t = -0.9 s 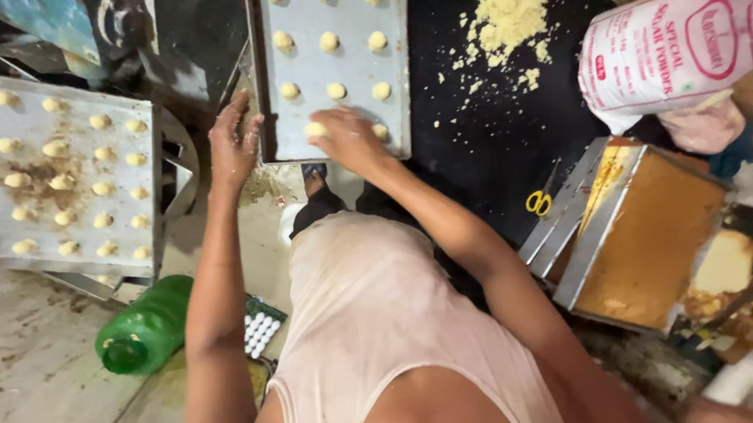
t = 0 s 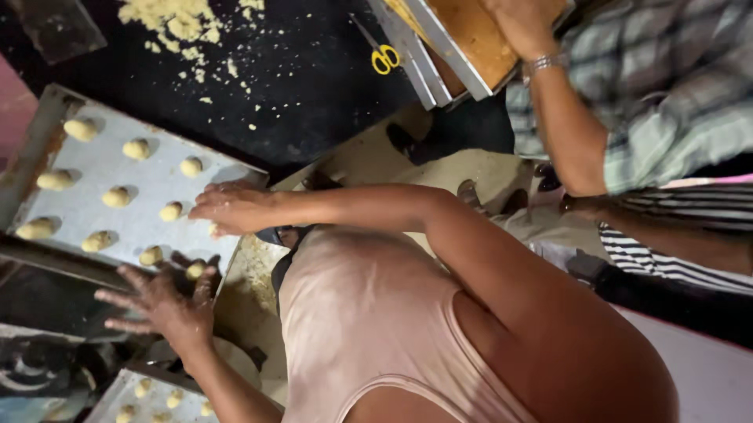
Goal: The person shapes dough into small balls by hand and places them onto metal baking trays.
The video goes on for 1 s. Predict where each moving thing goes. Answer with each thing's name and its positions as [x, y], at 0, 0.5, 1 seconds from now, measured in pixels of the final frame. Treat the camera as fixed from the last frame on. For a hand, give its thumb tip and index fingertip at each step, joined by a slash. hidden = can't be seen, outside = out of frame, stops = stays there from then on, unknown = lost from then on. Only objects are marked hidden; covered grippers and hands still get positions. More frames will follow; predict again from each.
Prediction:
metal baking tray with twelve dough balls: [132, 202] [205, 150] [161, 222]
small dough ball: [195, 271] [229, 233] [243, 281]
left hand: [207, 269]/[170, 263] [190, 230]/[183, 246] [216, 305]/[224, 298]
right hand: [215, 230]/[191, 212] [279, 126]/[272, 122] [216, 157]/[195, 150]

